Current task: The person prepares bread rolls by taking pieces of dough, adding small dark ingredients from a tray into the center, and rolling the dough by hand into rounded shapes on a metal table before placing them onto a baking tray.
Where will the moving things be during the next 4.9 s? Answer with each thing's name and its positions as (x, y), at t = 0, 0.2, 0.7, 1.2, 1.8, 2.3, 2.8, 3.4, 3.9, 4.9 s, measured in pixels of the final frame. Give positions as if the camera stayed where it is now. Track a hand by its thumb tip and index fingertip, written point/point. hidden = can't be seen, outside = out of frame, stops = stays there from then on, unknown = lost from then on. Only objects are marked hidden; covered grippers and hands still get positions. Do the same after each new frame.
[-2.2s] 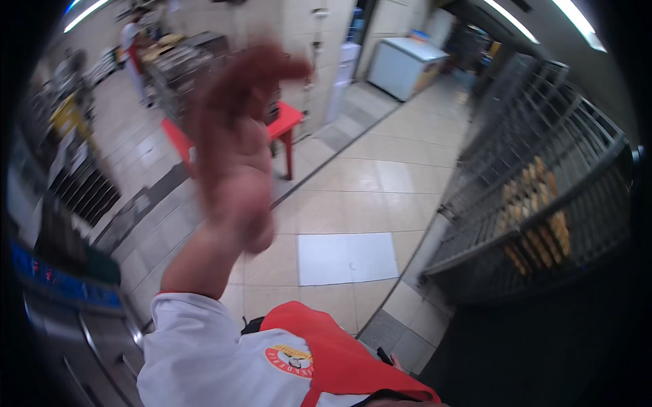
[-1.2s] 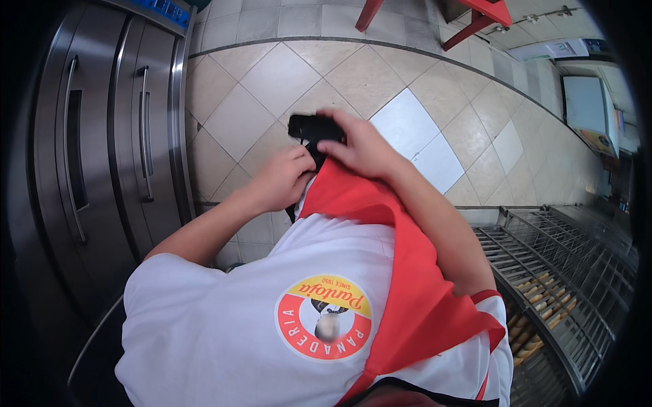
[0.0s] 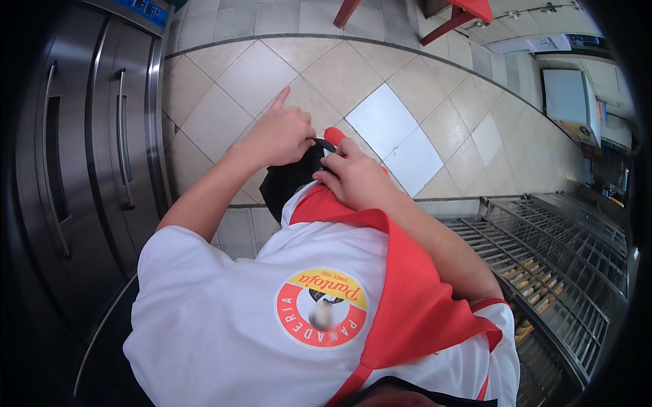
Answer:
left hand: (306, 143)/(306, 142) (307, 142)/(309, 140) (300, 136)/(305, 136) (295, 169)/(287, 164) (297, 166)/(297, 156) (269, 130)/(267, 119) (238, 154)/(244, 142) (412, 148)/(423, 148) (374, 200)/(375, 186) (376, 342)/(370, 346)
right hand: (318, 181)/(325, 168) (318, 171)/(332, 164) (314, 151)/(328, 140) (315, 154)/(325, 145) (318, 176)/(301, 158) (310, 124)/(308, 119) (405, 194)/(405, 194) (361, 220)/(361, 219) (309, 265)/(306, 262) outside

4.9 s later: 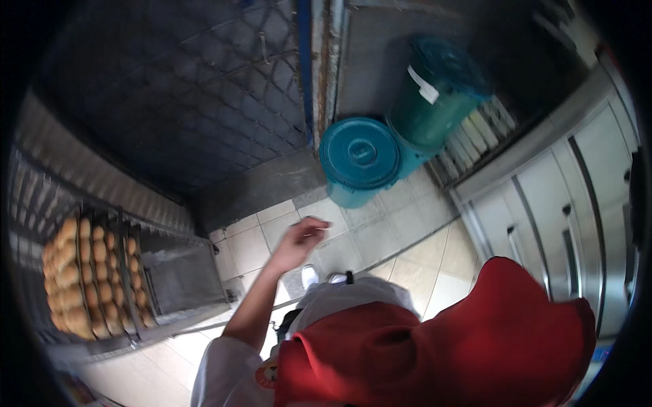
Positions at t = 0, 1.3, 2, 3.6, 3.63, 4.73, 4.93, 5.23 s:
left hand: (321, 237)/(327, 229) (514, 313)/(515, 312) (506, 389)/(492, 389) unknown
right hand: (471, 367)/(421, 370) (421, 382)/(414, 385) (446, 395)/(437, 396) outside outside unknown

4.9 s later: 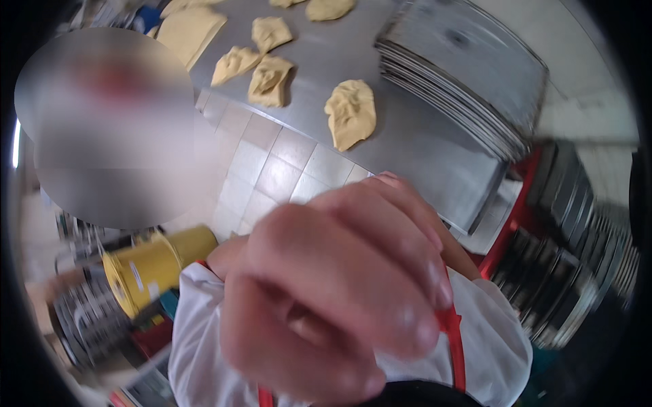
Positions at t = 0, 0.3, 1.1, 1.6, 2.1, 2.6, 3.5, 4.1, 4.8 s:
green plastic mug: (187, 68) (187, 68) (187, 68) (187, 68) (187, 65) (197, 62) (198, 61) (187, 60) (166, 55)
left hand: (362, 354)/(352, 342) (308, 169)/(302, 159) (206, 209)/(204, 198) (185, 180)/(188, 178) (203, 177)/(204, 177) (204, 176)/(206, 176) (202, 177)/(204, 177) (198, 173)/(200, 174) (198, 162)/(200, 164)
right hand: (376, 196)/(373, 185) (369, 180)/(363, 169) (275, 169)/(276, 162) (202, 132)/(206, 127) (191, 73)/(191, 68) (197, 63)/(196, 59) (196, 64)/(209, 59) (194, 51)/(196, 51) (169, 44)/(170, 46)

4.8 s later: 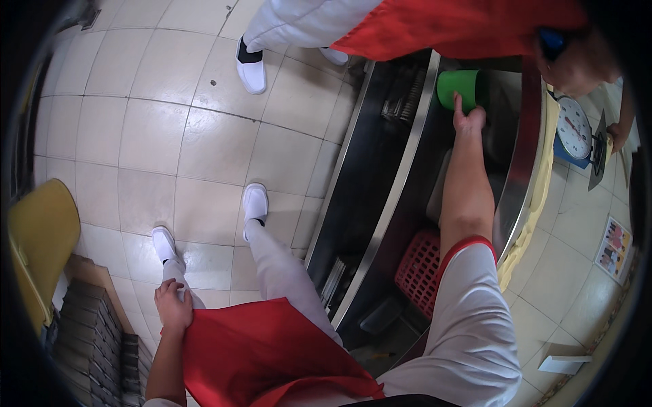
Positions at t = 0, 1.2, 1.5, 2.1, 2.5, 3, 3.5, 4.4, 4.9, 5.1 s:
light blue plastic lid: hidden hidden hidden hidden hidden hidden (382, 247) (390, 272) (423, 235) (405, 246)
white plastic tub of raisins: (448, 187) (448, 187) hidden hidden hidden hidden (328, 254) (345, 267) (331, 248) (304, 259)
left hand: (186, 293)/(181, 288) (194, 284)/(191, 274) (377, 237)/(379, 227) (418, 197)/(416, 188) (421, 184)/(418, 175) (424, 187)/(421, 178) (364, 263)/(354, 225) (361, 254)/(352, 234) (317, 262)/(316, 243) (260, 279)/(262, 254)
right hand: (477, 102)/(469, 92) (400, 178)/(407, 166) (290, 338)/(296, 327) (236, 381)/(232, 376) (235, 387)/(232, 381) (304, 369)/(303, 362) (361, 291)/(357, 294) (390, 317)/(391, 308) (407, 281)/(409, 270) (392, 286)/(397, 275)

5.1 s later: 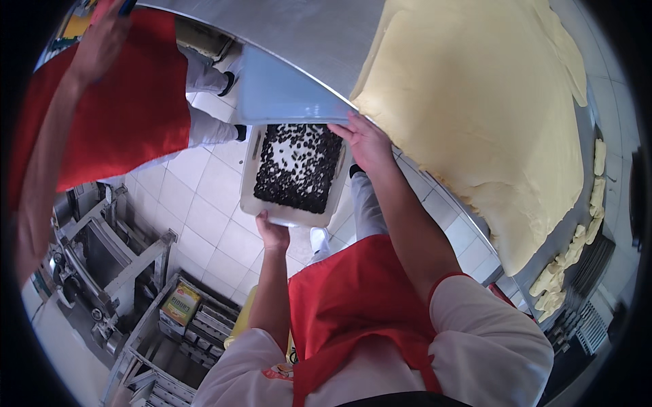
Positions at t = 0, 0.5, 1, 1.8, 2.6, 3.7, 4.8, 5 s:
white plastic tub of raisins: (295, 170) (287, 222) (291, 234) (457, 380) (435, 377) (483, 344) (531, 181) (531, 181)
small dough piece: (593, 228) (593, 228) (593, 228) (593, 228) (593, 228) (506, 124) (329, 146) (383, 88)
left hand: (263, 211)/(268, 196) (258, 276)/(263, 262) (258, 291)/(265, 275) outside/(398, 390) (416, 382)/(420, 358) (514, 89)/(511, 92) (327, 94)/(329, 64) (395, 108)/(383, 64)
right hand: (350, 112)/(347, 99) (393, 70)/(395, 62) (392, 121)/(393, 107) outside/(443, 389) (402, 397)/(420, 382) (431, 397)/(446, 363) (485, 251)/(488, 236) (439, 301)/(446, 289)

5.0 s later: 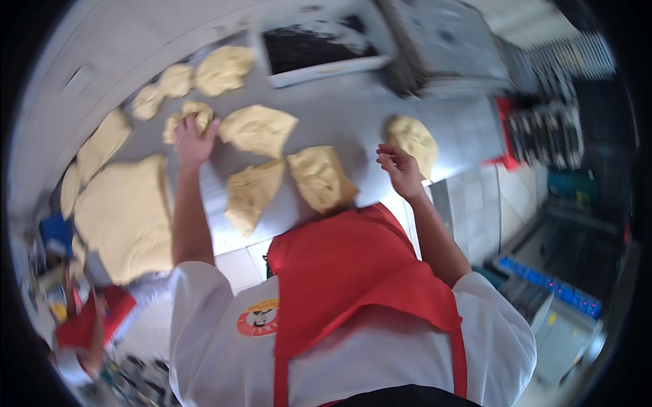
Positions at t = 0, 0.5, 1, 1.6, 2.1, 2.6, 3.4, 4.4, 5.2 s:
large dough piece: (412, 142) (419, 141) (453, 140) (432, 167) (412, 133) (415, 136) (414, 137) (413, 133) (427, 137)
small dough piece: (189, 121) (213, 112) stops
left hand: (211, 118)/(189, 112) (386, 159)/(393, 136) (422, 138)/(409, 123) (400, 130)/(393, 130) (411, 167)/(402, 143) (407, 127)/(400, 106) (392, 140)/(385, 124) (405, 166)/(403, 143) (426, 116)/(407, 89)
right hand: (382, 154)/(380, 144) (424, 166)/(409, 153) (452, 115)/(436, 112) (419, 148)/(415, 142) (419, 152)/(412, 140) (407, 119)/(400, 109) (416, 129)/(406, 116) (421, 157)/(411, 137) (387, 54)/(377, 52)

